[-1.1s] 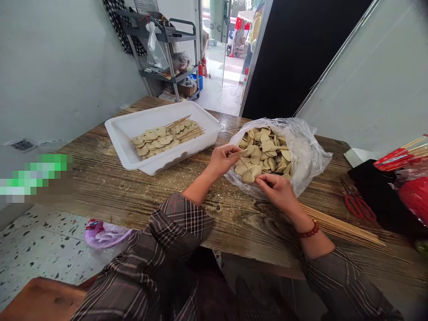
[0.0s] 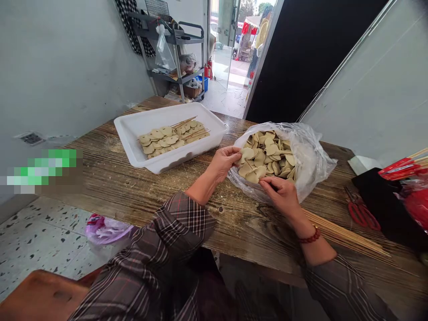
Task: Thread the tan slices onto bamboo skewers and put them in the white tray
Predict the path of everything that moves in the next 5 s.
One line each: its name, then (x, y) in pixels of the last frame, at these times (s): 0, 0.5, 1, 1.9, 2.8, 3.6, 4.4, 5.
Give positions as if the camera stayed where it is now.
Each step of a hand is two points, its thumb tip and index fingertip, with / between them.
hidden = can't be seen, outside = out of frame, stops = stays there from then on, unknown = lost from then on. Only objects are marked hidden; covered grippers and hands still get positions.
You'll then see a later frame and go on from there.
bamboo skewer with tan slices: (252, 171) (252, 171) (252, 170) (249, 167) (252, 167) (257, 168) (273, 160) (257, 170)
tan slice: (247, 154) (248, 154) (243, 155) (244, 152) (251, 156) (255, 162) (268, 153) (253, 163)
tan slice: hidden hidden hidden hidden hidden hidden (248, 168) (240, 151)
left hand: (244, 156)/(244, 152) (245, 158)/(246, 155) (243, 148)/(242, 149) (247, 152)/(246, 151) (254, 159)/(251, 156) (257, 160)/(255, 159) (243, 172)/(241, 172) (239, 149)/(234, 147)
right hand: (262, 183)/(258, 185) (261, 182)/(258, 186) (262, 181)/(259, 185) (259, 182)/(254, 183) (260, 181)/(255, 181) (264, 177)/(262, 182) (278, 170)/(273, 173) (267, 180)/(265, 184)

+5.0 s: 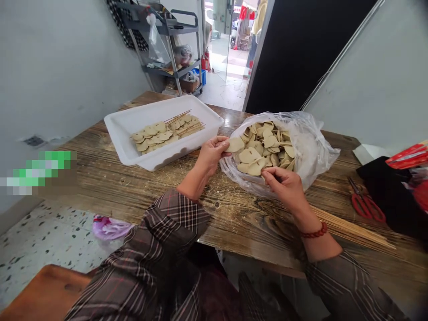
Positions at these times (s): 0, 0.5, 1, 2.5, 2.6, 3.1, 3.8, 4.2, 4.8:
left hand: (233, 142)/(228, 141) (226, 139)/(223, 136) (230, 141)/(227, 139) (232, 141)/(229, 142) (233, 141)/(230, 142) (235, 143)/(230, 142) (237, 149)/(234, 147) (242, 143)/(242, 148) (238, 142)/(239, 145)

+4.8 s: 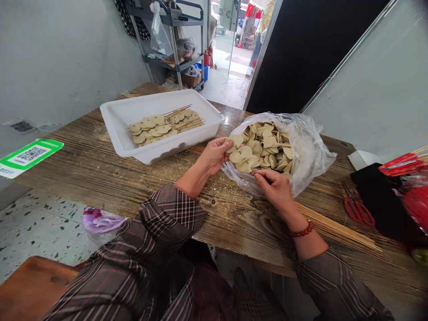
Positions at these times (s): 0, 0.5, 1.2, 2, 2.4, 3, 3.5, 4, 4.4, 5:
bamboo skewer with tan slices: (244, 160) (247, 160) (250, 153) (249, 153) (248, 153) (245, 156) (247, 155) (267, 143) (263, 145) (264, 145)
tan slice: (235, 142) (239, 145) (241, 141) (239, 138) (238, 138) (238, 142) (239, 142) (265, 130) (259, 132) (259, 132)
left hand: (238, 141)/(238, 143) (243, 146)/(243, 147) (251, 154)/(252, 150) (254, 156)/(253, 153) (244, 144)/(246, 143) (242, 143)/(242, 139) (240, 145)/(240, 143) (241, 152)/(241, 152) (241, 172)/(241, 166) (235, 166)/(240, 168)
right hand: (256, 175)/(251, 176) (257, 174)/(252, 177) (257, 172)/(252, 173) (256, 172)/(251, 174) (257, 172)/(252, 174) (254, 174)/(249, 176) (257, 172)/(252, 174) (275, 164)/(268, 163) (270, 165)/(264, 164) (271, 165)/(265, 165)

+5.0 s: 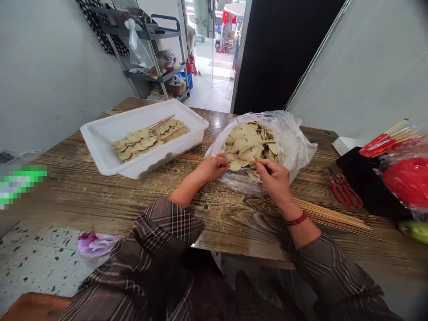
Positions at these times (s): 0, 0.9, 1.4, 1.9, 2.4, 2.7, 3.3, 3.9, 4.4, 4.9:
bamboo skewer with tan slices: (248, 145) (228, 162) (228, 163) (229, 162) (230, 161) (230, 160) (230, 160) (228, 161) stops
tan slice: (242, 134) (219, 153) (219, 156) (221, 154) (222, 153) (221, 153) (222, 153) hidden hidden hidden
tan slice: (235, 165) (210, 142) (206, 139) (208, 140) (210, 142) (210, 141) (211, 141) (213, 142) stops
left hand: (226, 169)/(230, 171) (209, 142)/(206, 142) (206, 141)/(203, 138) (211, 142)/(207, 141) (213, 144)/(210, 143) (210, 143)/(208, 140) (211, 142)/(207, 142) (213, 144)/(209, 142) (215, 145)/(212, 144) (216, 146)/(213, 145)
right hand: (257, 164)/(252, 164) (245, 176)/(241, 177) stops

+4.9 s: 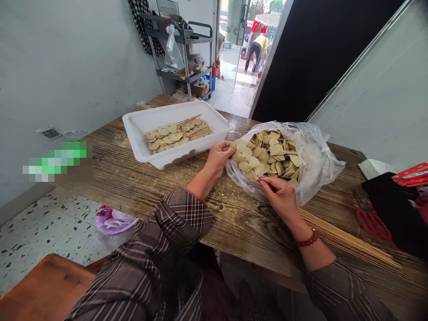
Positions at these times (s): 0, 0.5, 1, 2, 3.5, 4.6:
bamboo skewer with tan slices: (247, 162) (247, 160) (244, 158) (245, 158) (244, 160) (259, 154)
tan slice: (239, 146) (239, 147) (234, 144) (236, 146) (237, 146) (252, 140)
left hand: (239, 148)/(236, 147) (236, 140)/(240, 143) (238, 141)/(240, 141) (235, 138)/(240, 141) (237, 143)/(238, 144) (249, 155)/(249, 149)
right hand: (262, 182)/(256, 183) (261, 183)/(256, 183) (261, 183)/(255, 182) (260, 182)/(255, 180) (258, 184)/(253, 182) (272, 176)/(271, 173)

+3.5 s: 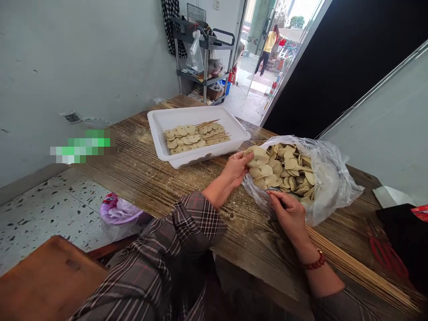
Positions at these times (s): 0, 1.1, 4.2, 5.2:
bamboo skewer with tan slices: (261, 169) (274, 165) (190, 137) (190, 137)
tan slice: (255, 155) (272, 151) hidden hidden
left hand: (257, 152)/(257, 153) (267, 165)/(266, 159) unknown
right hand: (272, 195)/(266, 193) (287, 190)/(285, 187) (236, 128)/(235, 126) (299, 214)/(294, 209)

